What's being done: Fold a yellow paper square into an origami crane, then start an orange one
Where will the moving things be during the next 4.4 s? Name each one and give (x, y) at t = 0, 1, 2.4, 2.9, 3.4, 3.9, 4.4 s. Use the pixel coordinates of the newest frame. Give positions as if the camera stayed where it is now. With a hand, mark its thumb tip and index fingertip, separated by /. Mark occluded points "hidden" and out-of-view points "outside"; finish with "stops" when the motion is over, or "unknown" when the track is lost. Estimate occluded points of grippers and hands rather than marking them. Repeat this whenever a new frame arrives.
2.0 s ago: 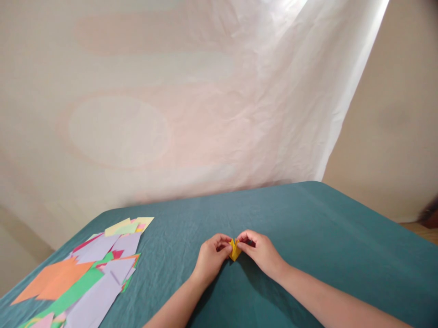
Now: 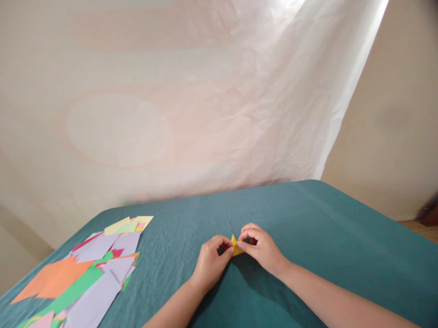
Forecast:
left hand: (232, 249)/(234, 251) (233, 249)/(235, 255) (227, 245)/(230, 239) (228, 249)/(233, 247) (226, 250)/(229, 246) (226, 246)/(228, 248) (225, 243)/(225, 245)
right hand: (239, 243)/(240, 244) (239, 247)/(238, 247) (240, 244)/(236, 243) (245, 246)/(233, 234) (242, 247)/(235, 245) (242, 243)/(241, 245) (243, 244)/(241, 242)

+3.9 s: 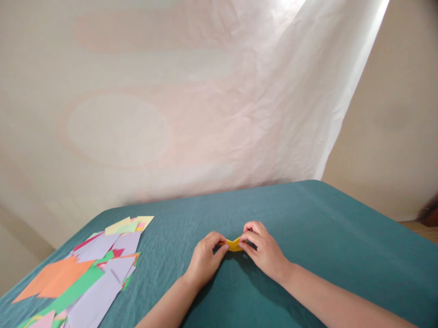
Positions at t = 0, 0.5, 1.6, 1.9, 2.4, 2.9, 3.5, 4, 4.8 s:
folded yellow origami paper: (234, 245) (234, 248) (234, 251) (235, 254) (233, 253) (233, 252) (234, 254) stops
right hand: (243, 243)/(241, 245) (243, 244)/(241, 242) (241, 249)/(234, 246) (240, 250)/(234, 250) (239, 248)/(235, 250) (240, 252)/(234, 249) (237, 256)/(234, 250) (236, 257)/(234, 252) (237, 255)/(234, 256)

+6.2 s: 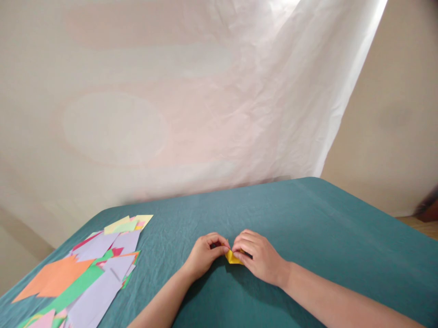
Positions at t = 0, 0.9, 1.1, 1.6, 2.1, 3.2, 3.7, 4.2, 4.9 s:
folded yellow origami paper: (233, 258) (233, 255) (234, 253) (234, 253) (235, 254) (227, 241) (232, 241) (232, 244) (233, 248)
left hand: (227, 249)/(230, 251) (229, 246)/(229, 236) (231, 247)/(234, 244) (231, 247)/(236, 247) (231, 247)/(234, 254) (222, 246)/(227, 233) (221, 240)/(223, 241) (221, 242)/(227, 239) (225, 249)/(230, 243)
right hand: (236, 254)/(234, 256) (237, 252)/(236, 255) (238, 249)/(237, 253) (238, 247)/(238, 245) (239, 246)/(239, 250) (239, 246)/(236, 237) (242, 240)/(241, 240) (244, 240)/(239, 242) (242, 246)/(236, 242)

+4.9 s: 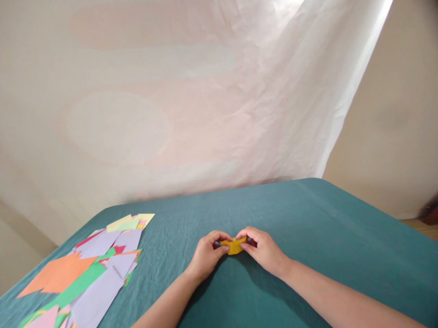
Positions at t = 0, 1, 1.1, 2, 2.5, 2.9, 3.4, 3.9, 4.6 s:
right hand: (244, 246)/(238, 242) (243, 246)/(238, 245) (242, 245)/(238, 246) (241, 246)/(235, 243) (239, 246)/(235, 247) (238, 250)/(235, 250) (239, 247)/(238, 250) (239, 246)/(234, 248) (242, 242)/(238, 236)

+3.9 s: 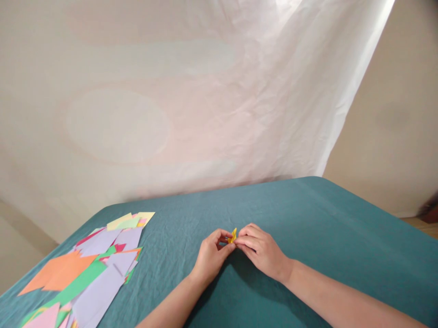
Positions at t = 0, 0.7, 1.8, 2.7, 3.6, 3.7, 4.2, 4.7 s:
left hand: (234, 245)/(234, 240) (233, 243)/(234, 243) (231, 243)/(233, 241) (230, 244)/(239, 240) (234, 245)/(237, 245) (234, 245)/(238, 246) stops
right hand: (240, 244)/(234, 246) (242, 240)/(239, 234) (240, 241)/(244, 237) (240, 239)/(243, 240) (238, 242)/(241, 243) (238, 242)/(241, 243) (237, 244)/(237, 241) (238, 241)/(238, 245)

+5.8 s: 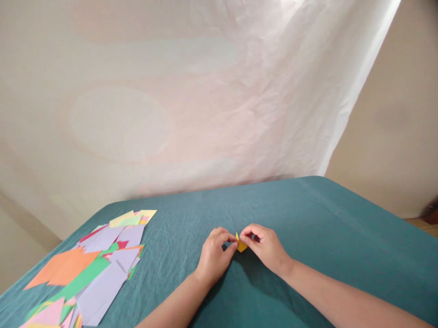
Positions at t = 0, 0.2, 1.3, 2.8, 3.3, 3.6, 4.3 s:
folded yellow origami paper: (242, 244) (242, 244) (239, 245) (236, 234) (234, 237) stops
left hand: (234, 244)/(238, 245) (234, 244)/(238, 245) (234, 244)/(238, 248) (230, 242)/(234, 242) (224, 241)/(232, 237) (227, 242)/(233, 234) (229, 241)/(233, 235)

